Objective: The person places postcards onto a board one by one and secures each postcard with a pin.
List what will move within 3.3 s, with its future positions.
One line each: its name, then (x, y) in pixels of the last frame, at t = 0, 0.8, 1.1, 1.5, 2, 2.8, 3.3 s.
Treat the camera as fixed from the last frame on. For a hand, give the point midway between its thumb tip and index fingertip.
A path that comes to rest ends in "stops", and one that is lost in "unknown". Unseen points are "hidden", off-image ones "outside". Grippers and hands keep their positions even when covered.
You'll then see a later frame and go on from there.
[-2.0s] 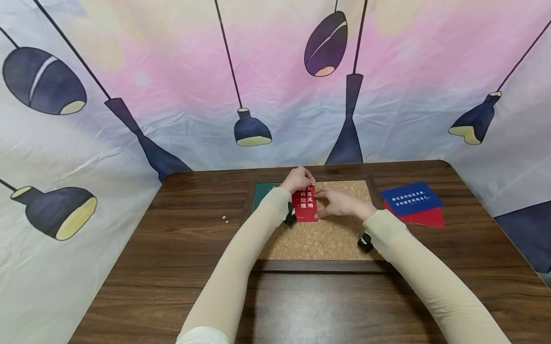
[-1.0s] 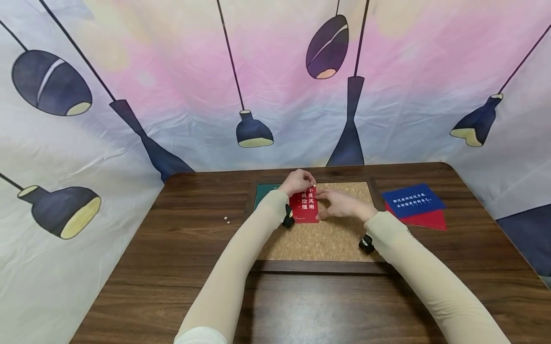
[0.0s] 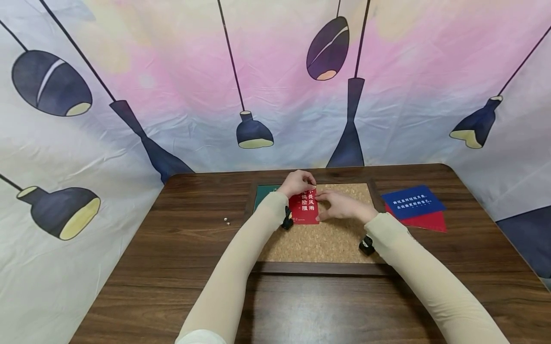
left hand: (309, 187) (308, 186) (308, 185) (308, 185) (308, 185) (303, 195) (288, 210)

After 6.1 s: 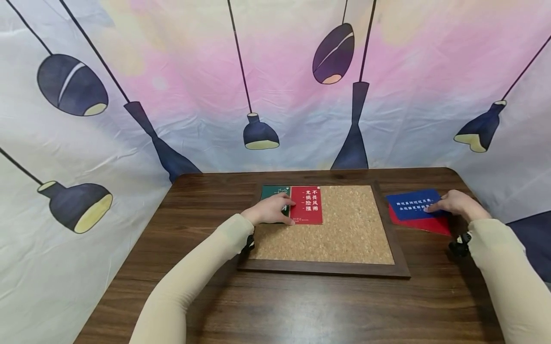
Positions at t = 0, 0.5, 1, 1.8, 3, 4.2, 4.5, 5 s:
blue postcard with white text: hidden hidden (412, 198) (412, 183) (372, 186) (352, 199) stops

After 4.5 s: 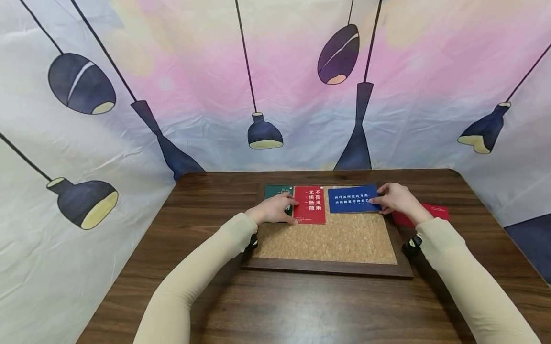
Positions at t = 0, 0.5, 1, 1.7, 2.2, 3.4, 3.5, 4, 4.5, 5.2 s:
left hand: (292, 214) (292, 214) (292, 213) (292, 213) (292, 213) (292, 213) (292, 213) (292, 213) (291, 213) (276, 213)

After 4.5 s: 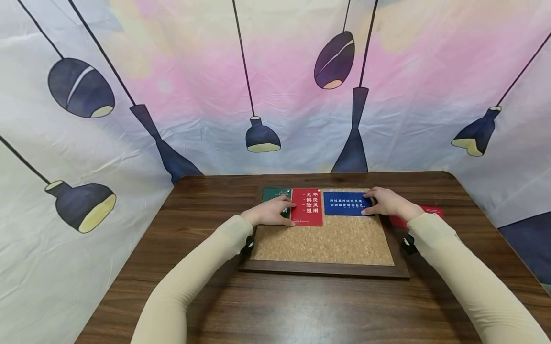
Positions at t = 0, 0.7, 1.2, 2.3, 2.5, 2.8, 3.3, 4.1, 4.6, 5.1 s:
small white push pin: hidden hidden (235, 223) (235, 223) (235, 223) (235, 224) (234, 224) (234, 223) (240, 217) (261, 205)
left hand: (289, 215) (274, 215) (245, 206) (224, 221) (226, 224) (228, 225) (229, 226) (229, 225) (234, 217) (253, 204)

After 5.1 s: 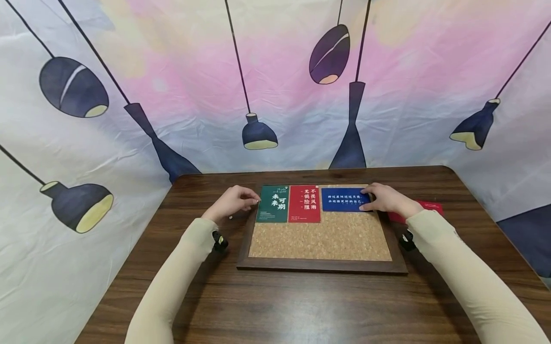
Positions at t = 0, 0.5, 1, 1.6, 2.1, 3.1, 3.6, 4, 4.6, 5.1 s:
small white push pin: (258, 203) (273, 190) (286, 185) (312, 182) (328, 180) (346, 184) (348, 188) stops
left hand: (251, 202) (266, 188) (280, 184) (306, 181) (324, 179) (341, 184) stops

